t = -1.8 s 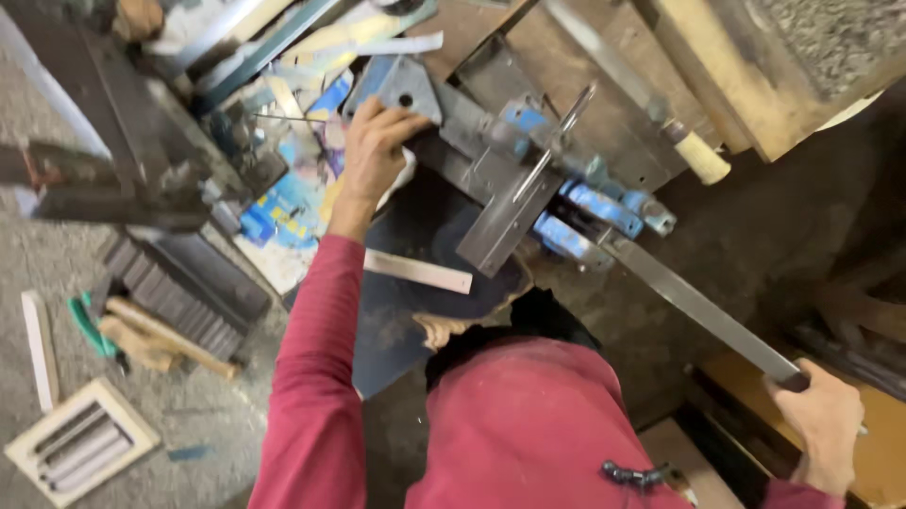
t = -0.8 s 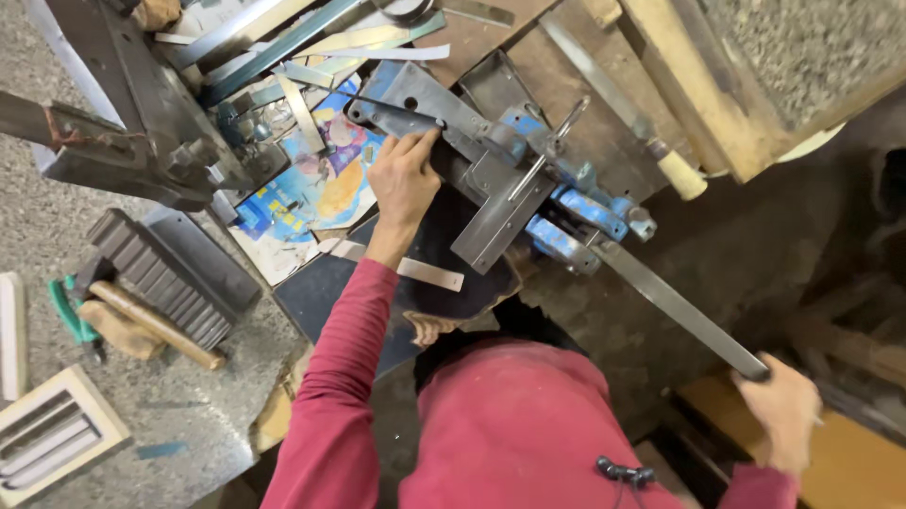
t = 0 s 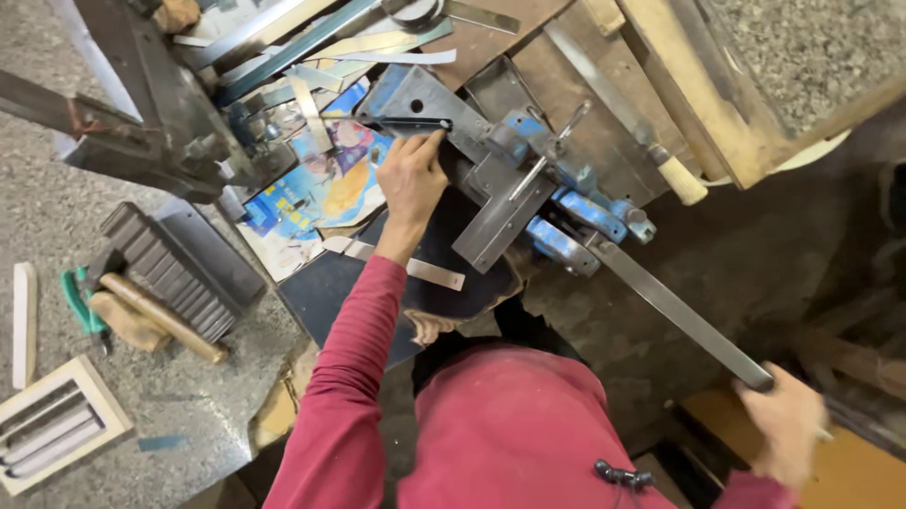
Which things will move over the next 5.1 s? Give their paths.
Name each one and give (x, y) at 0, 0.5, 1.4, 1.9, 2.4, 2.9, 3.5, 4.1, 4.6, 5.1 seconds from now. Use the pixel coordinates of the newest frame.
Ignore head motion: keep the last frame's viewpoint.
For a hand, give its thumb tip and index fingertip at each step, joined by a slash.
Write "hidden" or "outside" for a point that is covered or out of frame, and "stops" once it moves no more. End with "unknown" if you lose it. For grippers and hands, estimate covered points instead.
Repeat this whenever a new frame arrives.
U-bent steel strip: (385, 123) (365, 127) (359, 156) (369, 163) (380, 302) (283, 364) (156, 394) (173, 429) (196, 419) (221, 415)
flat wooden template with rounded tip: (399, 263) (399, 263) (399, 263) (399, 263) (399, 263) (399, 263) (374, 258) (312, 336) (302, 355) (314, 353)
long steel lever of the bending machine: (685, 317) (688, 311) (675, 316) (690, 313) (684, 337) stops
left hand: (432, 155)/(439, 133) (420, 168)/(435, 135) (418, 159)/(425, 138) (419, 156)/(422, 141) (382, 310)/(361, 286) (238, 384)/(226, 326) (152, 400)/(118, 367) (152, 446)/(89, 423) (168, 466)/(75, 453) (190, 457)/(98, 432)
right hand: (743, 384)/(761, 379) (738, 381)/(756, 383) (732, 377)/(751, 371) (733, 380)/(756, 362) (547, 341)/(553, 310) (323, 391)/(312, 379) (364, 313)/(360, 286) (290, 428)/(253, 410) (310, 419)/(284, 410) (318, 422)/(297, 411)

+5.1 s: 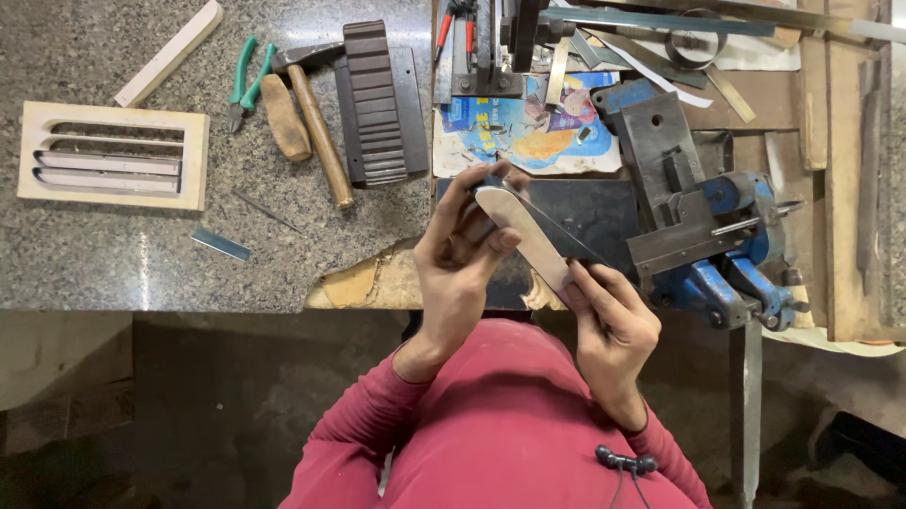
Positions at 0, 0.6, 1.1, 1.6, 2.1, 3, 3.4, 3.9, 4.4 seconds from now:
U-bent steel strip: (541, 222) (545, 226) (553, 222) (507, 201) (581, 251) (717, 118) (683, 106) (680, 113) (681, 116)
flat wooden template with rounded tip: (528, 240) (517, 238) (523, 236) (571, 239) (561, 228) stops
long steel lever of the bending machine: (749, 406) (749, 406) (749, 406) (749, 406) (749, 406) (732, 383) (709, 429) (694, 432) (687, 421)
left hand: (514, 235)/(483, 164) (511, 226)/(478, 164) (520, 218)/(491, 154) (470, 181)/(451, 127) (552, 254)/(564, 231) (664, 189)/(690, 163) (645, 155)/(664, 135) (636, 146)/(661, 135) (634, 145)/(659, 136)
right hand: (570, 284)/(577, 261) (573, 281)/(572, 260) (575, 278)/(576, 258) (600, 265)/(602, 250) (597, 274)/(604, 232) (719, 427)/(746, 423) outside (731, 505)/outside (709, 480)/(721, 491)

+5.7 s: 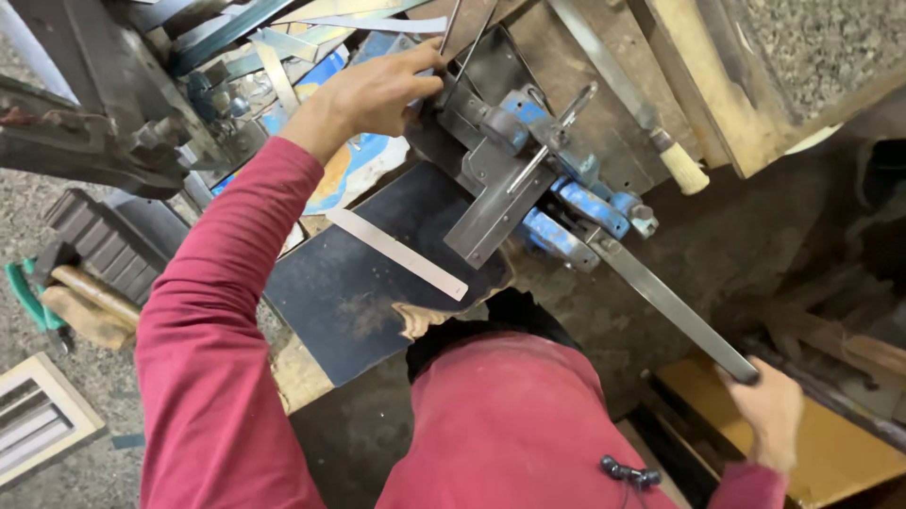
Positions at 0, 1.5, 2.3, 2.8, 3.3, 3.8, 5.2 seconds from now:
U-bent steel strip: (467, 28) (487, 25) (186, 334) (124, 453) outside outside (319, 419)
flat wooden template with rounded tip: (398, 253) (398, 253) (398, 253) (376, 244) (266, 379) (319, 398) (425, 272)
long steel lever of the bending machine: (678, 310) (691, 294) (673, 369) stops
left hand: (403, 111)/(423, 91) (402, 107)/(419, 90) (15, 347)/(40, 307) outside outside outside (205, 408)/(250, 363)
right hand: (720, 367)/(737, 366) (732, 365)/(752, 368) (586, 309)/(595, 287) (385, 297)/(375, 272) (247, 498)/outside (304, 501)/outside (363, 405)/(351, 392)

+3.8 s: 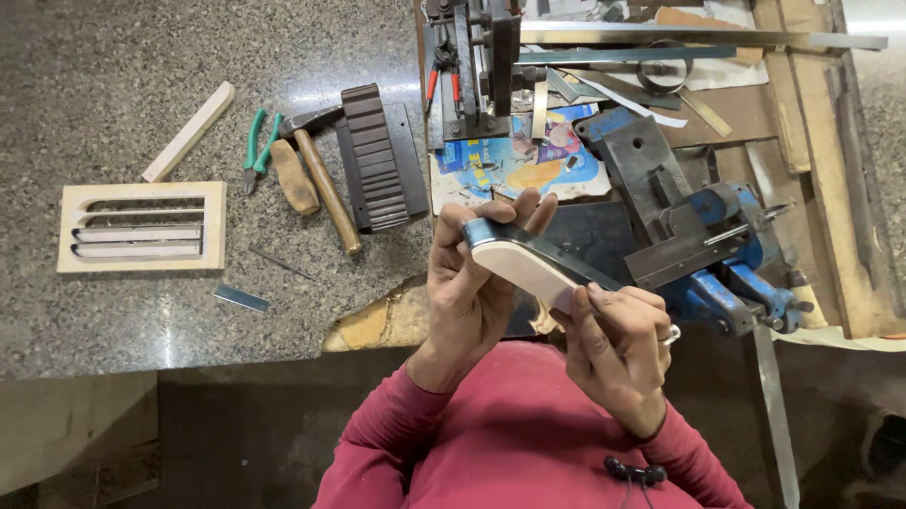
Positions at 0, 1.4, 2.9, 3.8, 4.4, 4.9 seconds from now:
U-bent steel strip: (545, 254) (552, 279) (601, 136) (600, 137) (600, 142) (667, 135)
flat wooden template with rounded tip: (532, 277) (565, 273) stops
long steel lever of the bending machine: (773, 410) (773, 410) (748, 415) (740, 421) (734, 414) (740, 401)
left hand: (473, 251)/(478, 231) (536, 205)/(558, 202) (627, 166)/(652, 137) (622, 165)/(656, 145) (622, 164)/(647, 139) (668, 151)/(682, 110)
right hand: (571, 304)/(575, 285) (559, 301)/(556, 288) (792, 486)/(810, 495) (772, 487)/(787, 490) (763, 484)/(777, 488) (767, 465)/(788, 468)

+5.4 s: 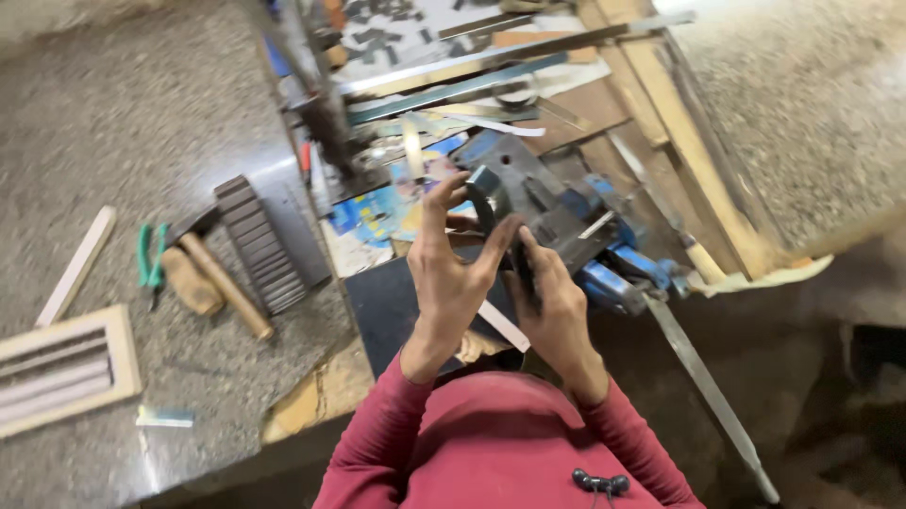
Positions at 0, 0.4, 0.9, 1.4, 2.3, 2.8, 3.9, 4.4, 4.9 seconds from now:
U-bent steel strip: (498, 238) (431, 280) (359, 292) (367, 315) (410, 312) (429, 302) (506, 154) (564, 120) (558, 142)
flat wooden template with rounded tip: (493, 317) (493, 317) (468, 282) (416, 302) (441, 328) (449, 327) (478, 311) stops
long steel lever of the bending machine: (704, 385) (704, 385) (704, 385) (704, 385) (704, 385) (704, 385) (704, 385) (707, 402) (714, 407)
left hand: (510, 221)/(467, 177) (376, 250)/(395, 236) (286, 275)/(291, 263) (292, 299)/(301, 280) (352, 320)/(348, 316) (331, 326)/(377, 305) (468, 230)/(472, 217) (520, 177)/(530, 165) (513, 187)/(526, 174)
right hand: (511, 278)/(525, 230) (460, 304)/(447, 276) (466, 312)/(471, 283) (419, 346)/(410, 316) (453, 345)/(442, 328) (472, 330)/(458, 316) (602, 327)/(611, 308) (752, 464)/(775, 471) (775, 470)/(805, 466)

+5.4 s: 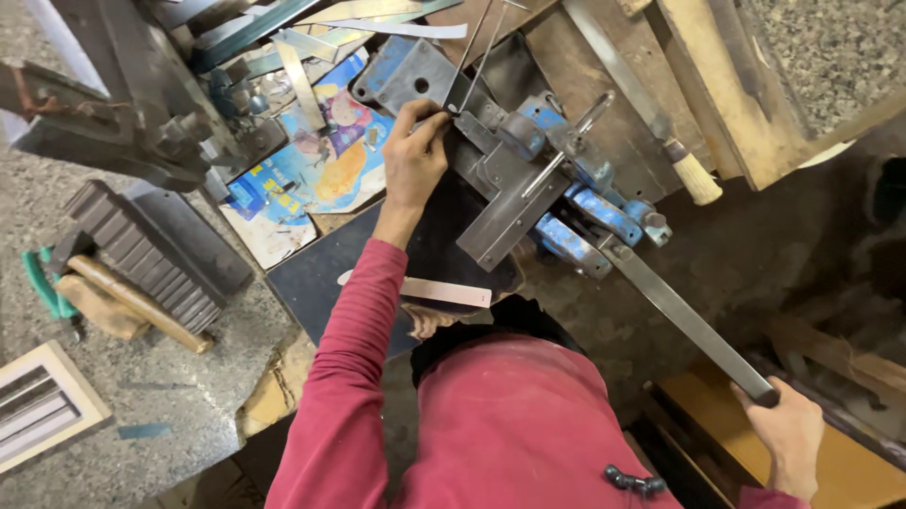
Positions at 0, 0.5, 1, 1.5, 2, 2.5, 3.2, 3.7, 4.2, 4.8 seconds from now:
U-bent steel strip: (478, 49) (475, 65) (475, 57) (391, 181) (192, 425) (190, 395) (170, 464) (215, 486) outside (240, 471)
flat wooden template with rounded tip: (420, 288) (420, 288) (420, 288) (420, 288) (420, 288) (403, 284) (315, 351) (321, 394) (316, 419) (320, 390)
long steel lever of the bending machine: (689, 322) (684, 318) (681, 310) (678, 351) stops
left hand: (442, 124)/(442, 113) (428, 129)/(432, 118) (409, 132)/(417, 117) (307, 235)/(307, 230) (42, 491)/(86, 464) (70, 417)/(94, 394) (81, 484)/(115, 464) outside/(139, 502) outside (148, 494)/(135, 444)
right hand: (730, 380)/(755, 387) (729, 376)/(750, 377) (725, 370)/(749, 367) (677, 309)/(716, 289) (294, 380)/(217, 364) (387, 336)/(380, 301) (305, 452)/(246, 459) (314, 476)/(263, 501) (305, 484)/outside (343, 472)/(300, 462)

